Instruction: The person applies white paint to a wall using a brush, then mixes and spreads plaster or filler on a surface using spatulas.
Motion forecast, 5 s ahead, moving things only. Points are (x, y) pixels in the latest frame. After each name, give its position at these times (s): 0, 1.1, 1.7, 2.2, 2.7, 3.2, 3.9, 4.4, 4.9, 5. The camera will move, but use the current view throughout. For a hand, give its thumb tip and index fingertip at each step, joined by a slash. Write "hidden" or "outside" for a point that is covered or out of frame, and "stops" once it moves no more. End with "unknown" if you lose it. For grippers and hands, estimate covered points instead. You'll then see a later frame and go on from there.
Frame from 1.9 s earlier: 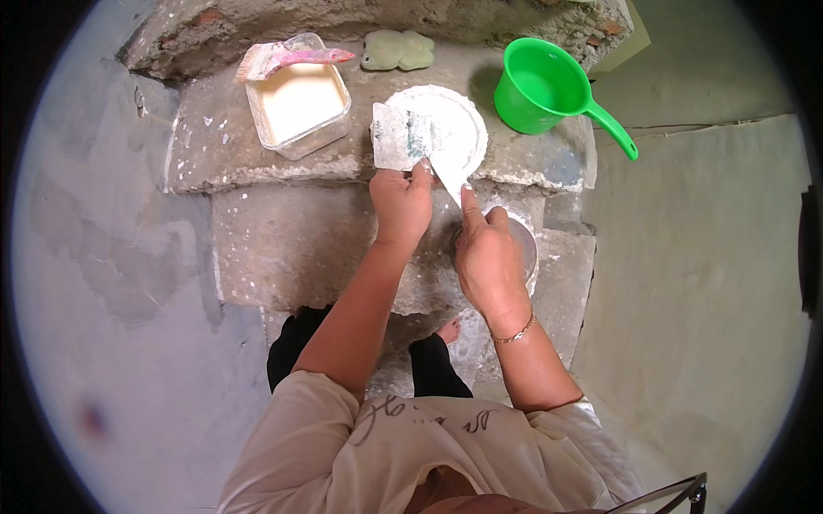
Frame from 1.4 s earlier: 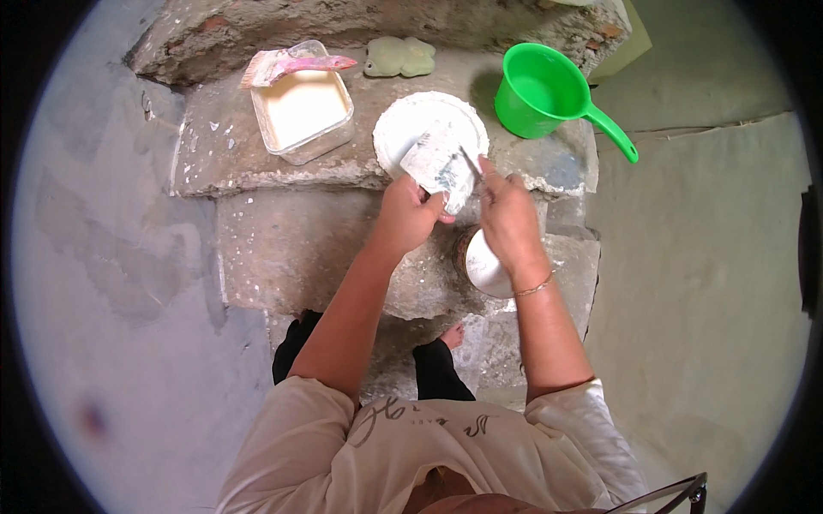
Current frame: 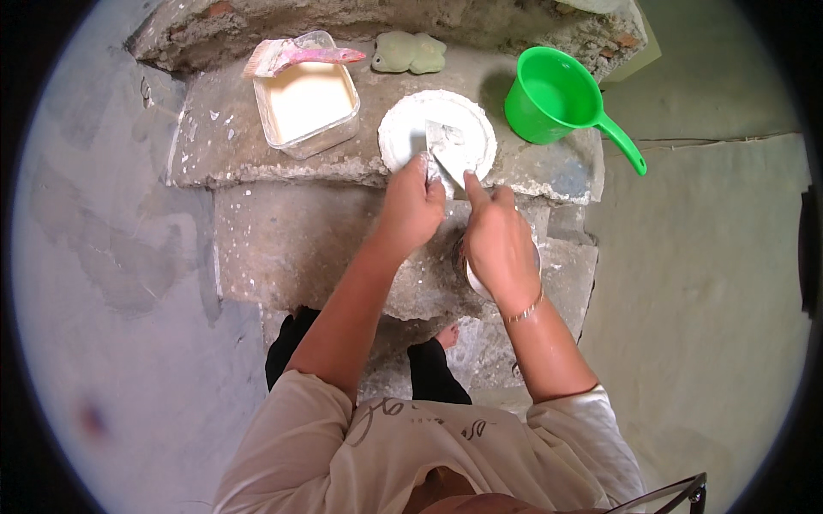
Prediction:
wide rectangular metal scraper: (444, 152) (434, 168) (423, 167) (440, 172) (428, 161) (428, 151) (424, 169) (430, 154) (409, 162) (411, 164)
pink-handled putty knife: (463, 175) (462, 191) (450, 192) (471, 159) (450, 166) (437, 186) (467, 160) (499, 176) (450, 202) (445, 206)
left hand: (434, 178)/(435, 168) (430, 189)/(433, 180) (422, 190)/(424, 174) (422, 185)/(423, 171) (422, 187)/(429, 176) (422, 183)/(427, 173) (415, 197)/(409, 176) (422, 175)/(418, 158) (402, 179)/(405, 179) (404, 186)/(408, 186)
right hand: (481, 219)/(475, 182) (489, 234)/(482, 201) (480, 221)/(470, 189) (485, 201)/(481, 174) (480, 207)/(465, 174) (471, 230)/(456, 195) (489, 191)/(478, 170) (513, 201)/(508, 171) (484, 250)/(471, 211) (471, 252)/(457, 215)

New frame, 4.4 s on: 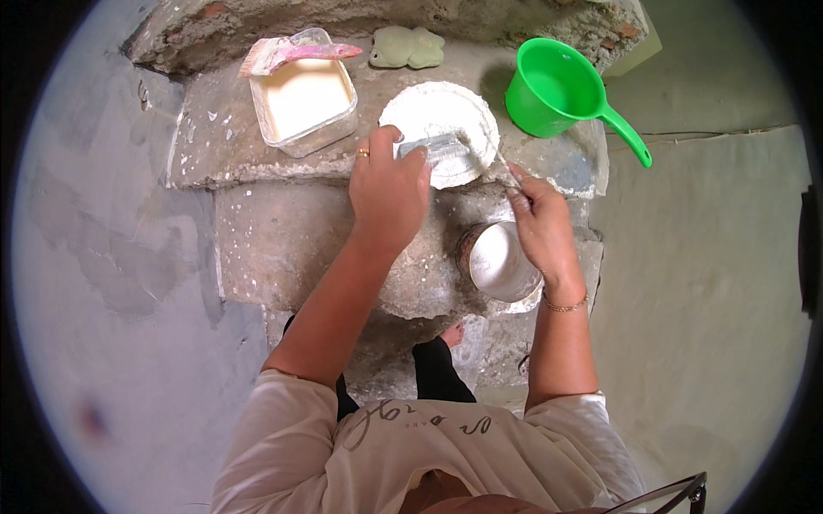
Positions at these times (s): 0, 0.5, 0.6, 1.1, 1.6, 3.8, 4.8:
wide rectangular metal scraper: (430, 149) (408, 158) (411, 161) (410, 169) (406, 166) (411, 108) (400, 146)
pink-handled putty knife: (502, 171) (451, 198) (446, 203) (444, 166) (440, 140) (480, 134) (496, 168)
left hand: (422, 171)/(417, 153) (402, 175)/(404, 175) (404, 183)/(408, 183) (417, 188)/(418, 183) (412, 185)/(416, 177) (406, 125)/(397, 126) (387, 159)/(386, 166)
right hand: (516, 196)/(510, 165) (487, 247)/(473, 207) (474, 249)/(459, 211) (463, 210)/(463, 185) (452, 185)/(455, 162) (503, 139)/(505, 136) (514, 187)/(509, 181)

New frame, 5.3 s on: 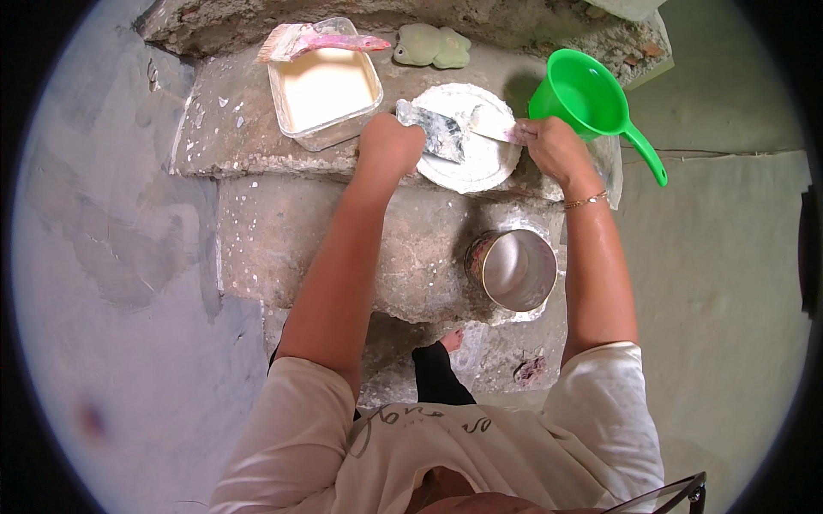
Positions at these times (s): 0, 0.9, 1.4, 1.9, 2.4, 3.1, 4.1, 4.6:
wide rectangular metal scraper: (431, 131) (418, 153) (409, 137) (424, 136) (425, 141) (437, 159) (399, 180) (299, 206)
pink-handled putty knife: (503, 130) (500, 188) (508, 124) (466, 148) (480, 162) (496, 203) (495, 161) (487, 142)
left hand: (410, 132)/(401, 148) (399, 161)/(398, 160) (402, 142)/(386, 155) (409, 142)/(401, 156) (405, 148)/(393, 156) (418, 167)/(412, 168) (380, 209)/(382, 208) (298, 263)/(299, 249)
right hand: (514, 133)/(514, 133) (530, 229)/(519, 198) (526, 142)/(522, 124) (492, 194)/(488, 158) (495, 192)/(498, 173) (521, 250)/(506, 214) (509, 198)/(510, 174) (505, 161)/(505, 142)

